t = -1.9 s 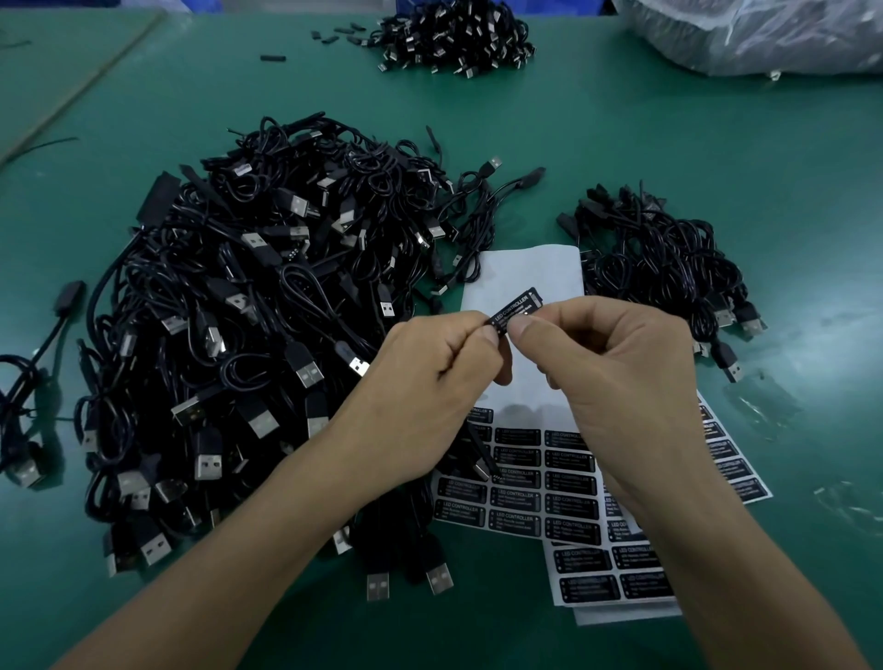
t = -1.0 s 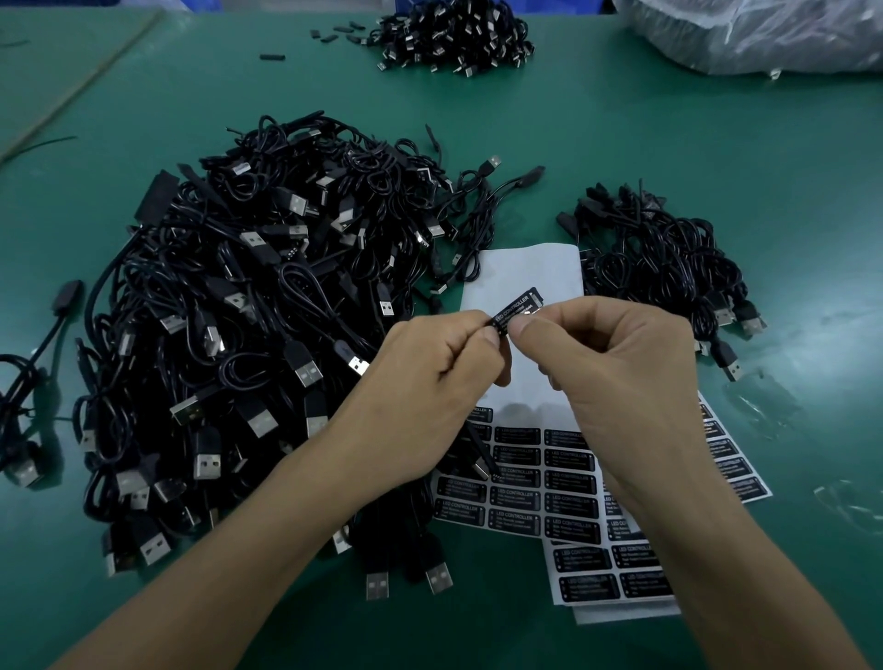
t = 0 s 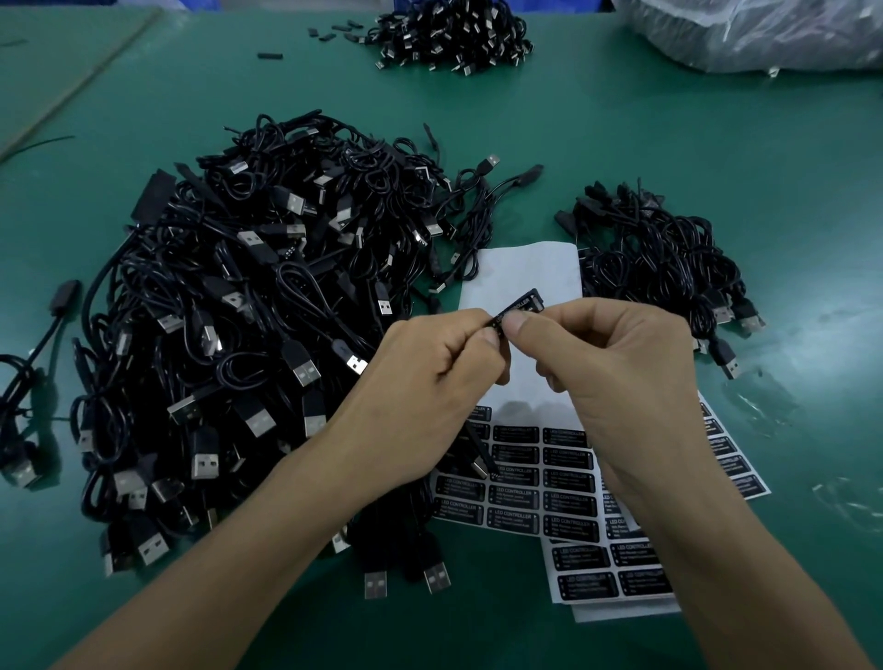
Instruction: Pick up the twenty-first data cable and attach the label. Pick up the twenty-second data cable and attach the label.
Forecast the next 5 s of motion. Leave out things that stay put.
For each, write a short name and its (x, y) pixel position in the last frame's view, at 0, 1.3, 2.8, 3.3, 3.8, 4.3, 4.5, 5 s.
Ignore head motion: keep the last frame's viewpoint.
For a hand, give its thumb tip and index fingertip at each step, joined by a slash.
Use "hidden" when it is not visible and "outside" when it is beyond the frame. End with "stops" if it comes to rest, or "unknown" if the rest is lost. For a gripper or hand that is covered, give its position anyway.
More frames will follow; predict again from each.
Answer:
black USB data cable: (495, 323) (479, 285) (641, 249) hidden hidden hidden hidden hidden
small black printed label: (519, 307) (488, 275) hidden hidden hidden hidden hidden hidden
black USB data cable: hidden hidden hidden hidden (374, 152) (569, 238) (567, 303) (582, 271)
left hand: (495, 332)/(496, 382) (467, 278)/(503, 332) (514, 343)/(510, 373) unknown
right hand: (503, 312)/(513, 335) (522, 293)/(501, 314) (642, 212)/(657, 193) (322, 321)/(346, 318) (379, 179)/(376, 197) (605, 226)/(577, 240) (591, 269)/(571, 294) (617, 270)/(595, 265)

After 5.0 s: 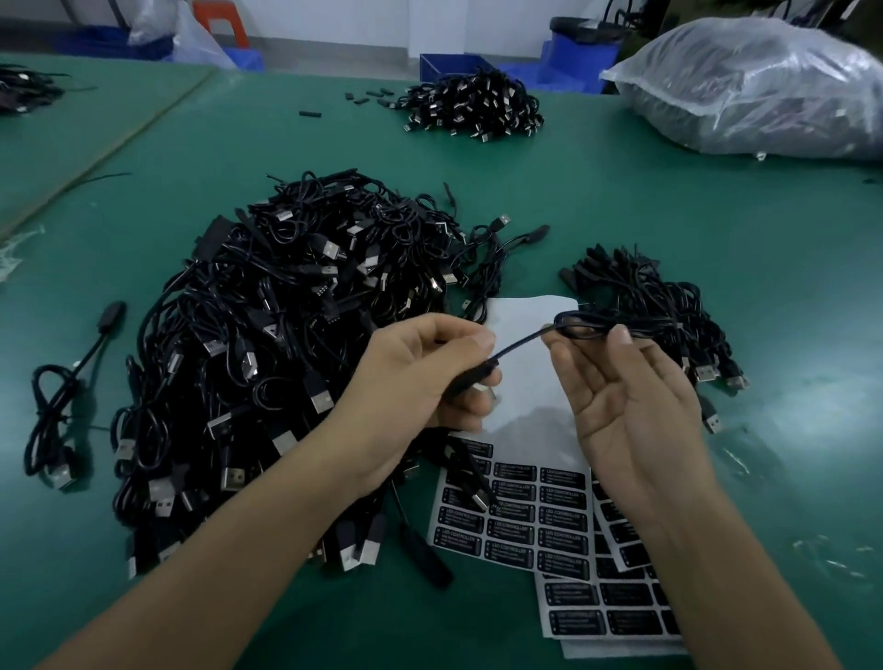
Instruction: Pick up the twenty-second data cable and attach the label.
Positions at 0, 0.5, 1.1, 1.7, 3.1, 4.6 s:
black USB data cable: (579, 326) (545, 340) (513, 319) (494, 362) (474, 421) (487, 382)
half-used white sheet of black labels: (521, 424) (521, 424) (520, 421) (542, 399) (542, 419) (542, 422)
left hand: (493, 341)/(493, 348) (398, 256)/(419, 254) (499, 314)/(531, 277) (481, 384)/(500, 391) (515, 422)/(496, 424) (533, 435)/(511, 402)
right hand: (610, 326)/(591, 321) (565, 348)/(552, 368) (536, 383)/(568, 344) (540, 416)/(531, 395) (534, 434)/(525, 403) (553, 380)/(593, 336)

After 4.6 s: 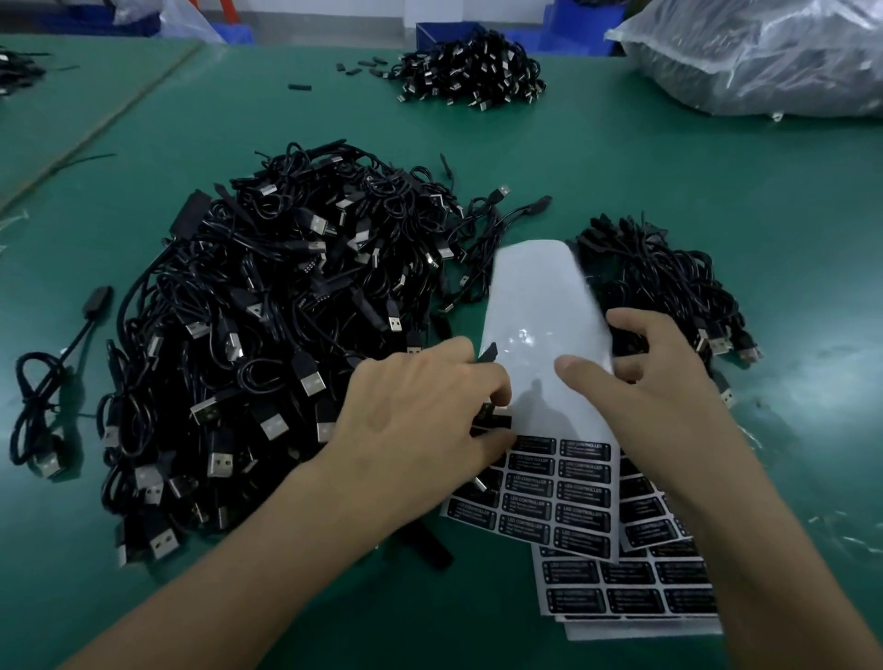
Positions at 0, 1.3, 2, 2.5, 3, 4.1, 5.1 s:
black USB data cable: (487, 359) (471, 398) (470, 399) (465, 399) (466, 396) (468, 392) (469, 312)
small black printed label: hidden hidden hidden hidden hidden (496, 352) (542, 324)
half-used white sheet of black labels: (545, 399) (537, 390) (542, 392) (533, 387) (535, 388) (524, 420) (524, 420)
left hand: (535, 414)/(512, 380) (513, 399)/(491, 403) (497, 406)/(489, 413) (522, 417)/(488, 419) (497, 401)/(487, 418) (482, 343)/(486, 353) (477, 323)/(495, 242)
right hand: (556, 356)/(598, 308) (529, 420)/(530, 337) (535, 420)/(532, 343) (530, 433)/(514, 356) (529, 429)/(517, 361) (509, 365)/(521, 358) (546, 342)/(548, 348)

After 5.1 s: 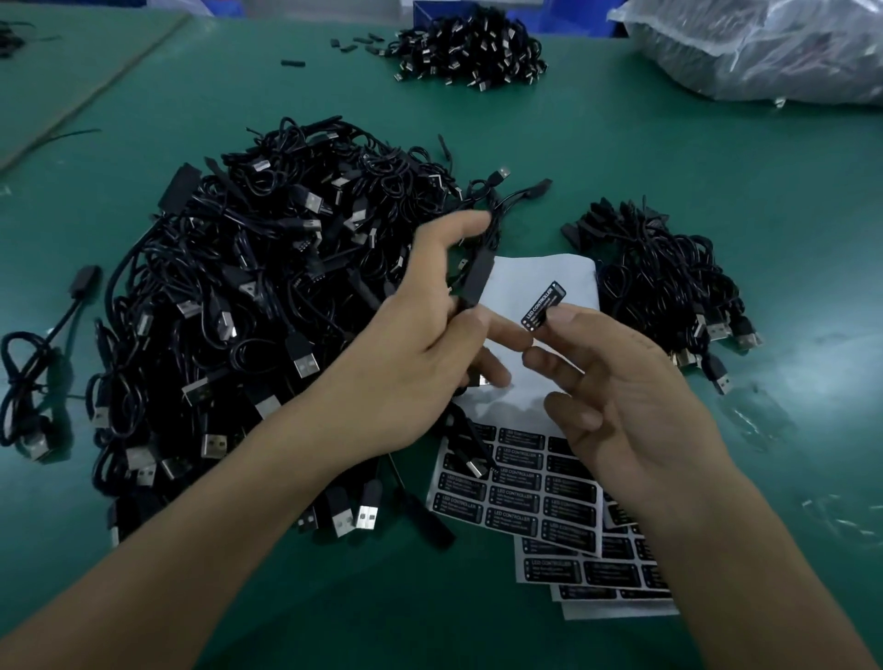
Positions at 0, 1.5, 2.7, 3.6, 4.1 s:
black USB data cable: (469, 293) (508, 337) (511, 342) stops
small black printed label: (544, 305) (524, 314) stops
left hand: (477, 305)/(497, 221) (496, 345)/(517, 347) (504, 348)/(517, 355) (503, 355)/(515, 359) (503, 358)/(510, 364)
right hand: (548, 323)/(549, 329) (522, 317)/(522, 330) (519, 320)/(519, 333) (518, 324)/(517, 340) (519, 328)/(522, 348)

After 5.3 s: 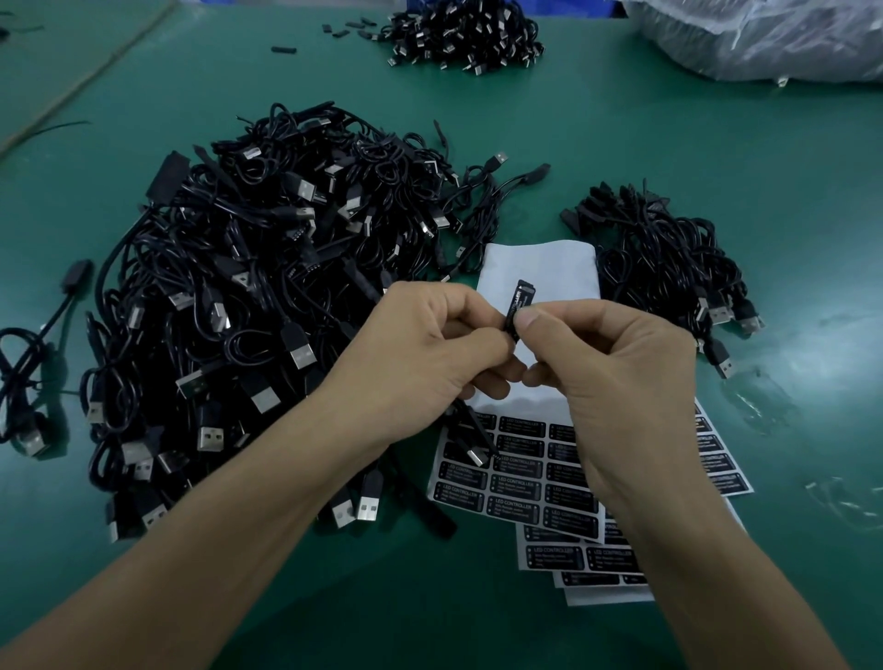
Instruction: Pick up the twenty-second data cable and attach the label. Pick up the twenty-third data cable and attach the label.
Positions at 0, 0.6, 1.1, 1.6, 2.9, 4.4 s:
black USB data cable: (509, 332) (517, 319) (517, 339) (446, 314) (657, 227) hidden
small black printed label: (520, 305) (527, 301) (522, 328) (443, 210) hidden hidden
left hand: (504, 346)/(508, 354) (504, 347)/(511, 355) (510, 348)/(515, 359) (461, 234)/(470, 254) (500, 309)/(496, 335) (469, 332)/(465, 348)
right hand: (515, 311)/(518, 326) (508, 314)/(536, 316) (526, 292)/(521, 320) (454, 348)/(445, 303) (660, 202)/(655, 197) (383, 206)/(342, 205)

